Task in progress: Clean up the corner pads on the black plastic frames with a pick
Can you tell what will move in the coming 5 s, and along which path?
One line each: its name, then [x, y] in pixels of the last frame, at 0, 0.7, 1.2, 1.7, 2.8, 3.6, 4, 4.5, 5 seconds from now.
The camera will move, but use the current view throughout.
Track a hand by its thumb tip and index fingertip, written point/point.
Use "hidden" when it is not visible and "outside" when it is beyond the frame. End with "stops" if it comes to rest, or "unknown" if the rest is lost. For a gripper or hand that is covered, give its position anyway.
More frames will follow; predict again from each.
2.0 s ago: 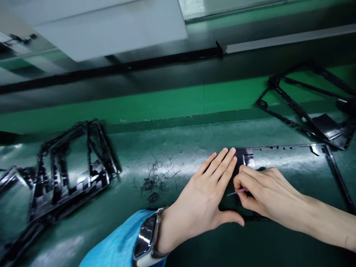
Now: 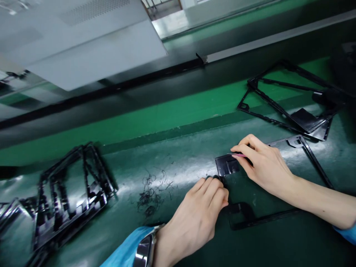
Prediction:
pink-handled metal pick: [239, 155] [240, 155] [240, 155] [240, 154] [233, 191] stops
left hand: [221, 198]/[226, 206] [221, 194]/[226, 191] [220, 203]/[226, 194] [215, 193]/[217, 199] [241, 234]/[228, 160] [240, 228]/[229, 161] stops
right hand: [237, 152]/[234, 153] [238, 153]/[235, 152] [238, 153]/[235, 153] [237, 153]/[234, 151] [249, 189]/[245, 198] [246, 189]/[245, 198] [245, 191]/[246, 202] [244, 188]/[244, 198] [242, 188]/[245, 198]

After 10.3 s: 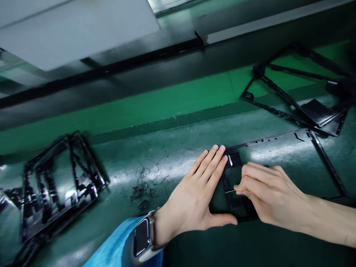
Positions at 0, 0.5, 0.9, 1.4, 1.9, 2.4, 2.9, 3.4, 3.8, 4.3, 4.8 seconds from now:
black plastic frame with corner pads: [280, 174] [280, 174] [279, 174] [279, 174] [280, 175] [281, 175] [290, 203] [332, 246] [330, 262] [319, 262] [321, 263]
pink-handled metal pick: [234, 191] [234, 191] [234, 189] [234, 191] [234, 190] [234, 190] [263, 154] [336, 172] [345, 185] [332, 186] [343, 190]
right hand: [246, 182]/[248, 197] [247, 182]/[248, 197] [246, 180]/[248, 195] [246, 181]/[249, 197] [246, 181]/[249, 197] [245, 184]/[248, 197] [262, 153]/[269, 159] [309, 164]/[325, 175] [321, 177]/[332, 194] [310, 184]/[318, 195] [319, 184]/[323, 202]

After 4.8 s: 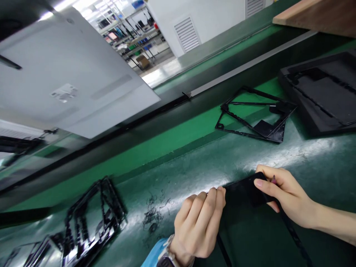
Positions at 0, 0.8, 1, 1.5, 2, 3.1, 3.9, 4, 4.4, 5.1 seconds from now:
black plastic frame with corner pads: [261, 234] [256, 233] [255, 233] [256, 237] [255, 237] [255, 239] stops
pink-handled metal pick: [273, 179] [279, 177] [280, 176] hidden hidden [290, 200] [294, 203] [294, 204] [296, 209] [295, 208]
left hand: [217, 192]/[221, 192] [208, 188]/[212, 190] [197, 189]/[205, 197] [224, 199]/[226, 203] [222, 198]/[230, 205] [223, 204]/[239, 203] [224, 203]/[241, 204] [225, 204]/[241, 204] stops
right hand: [253, 178]/[271, 192] [258, 175]/[274, 195] [257, 175]/[273, 195] [258, 184]/[272, 203] [261, 187]/[272, 207] [265, 190]/[272, 210] [268, 193]/[269, 211] [269, 192]/[269, 210] [269, 196]/[267, 211] [268, 195]/[266, 208]

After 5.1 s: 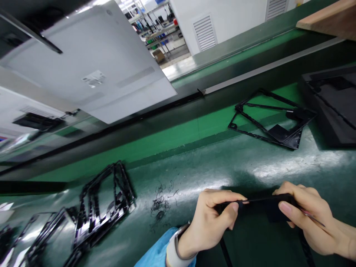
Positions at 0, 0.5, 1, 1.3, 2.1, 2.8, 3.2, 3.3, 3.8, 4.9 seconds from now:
pink-handled metal pick: [310, 217] [300, 203] hidden hidden [299, 203] hidden hidden hidden hidden [306, 204]
left hand: [239, 202]/[250, 206] [233, 196]/[238, 189] [225, 196]/[232, 194] [227, 197]/[233, 198] [228, 199]/[230, 200] [223, 194]/[231, 196] [220, 192]/[230, 199] [219, 191]/[228, 199] [223, 191]/[231, 197] [235, 202]/[241, 198]
right hand: [281, 199]/[278, 213] [277, 192]/[284, 211] [274, 194]/[284, 212] [273, 197]/[283, 215] [276, 193]/[285, 212] [272, 196]/[283, 215] [273, 193]/[283, 212] [274, 192]/[284, 211] [274, 194]/[285, 214] [278, 193]/[285, 215]

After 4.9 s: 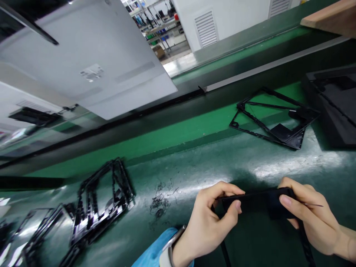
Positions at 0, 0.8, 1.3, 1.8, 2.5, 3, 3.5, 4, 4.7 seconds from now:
pink-handled metal pick: [309, 205] [310, 209] [314, 212] [312, 210] [309, 208] [305, 205] [298, 200] stops
left hand: [236, 202]/[243, 197] [239, 198]/[240, 199] [238, 199]/[240, 200] [235, 201]/[240, 201] [236, 199]/[239, 200] [236, 196]/[238, 197] [236, 195]/[238, 194] stops
right hand: [280, 193]/[288, 215] [281, 197]/[285, 218] [284, 197]/[287, 219] [281, 198]/[284, 218] [281, 194]/[286, 217] [279, 192]/[284, 215] [275, 190]/[282, 214] stops

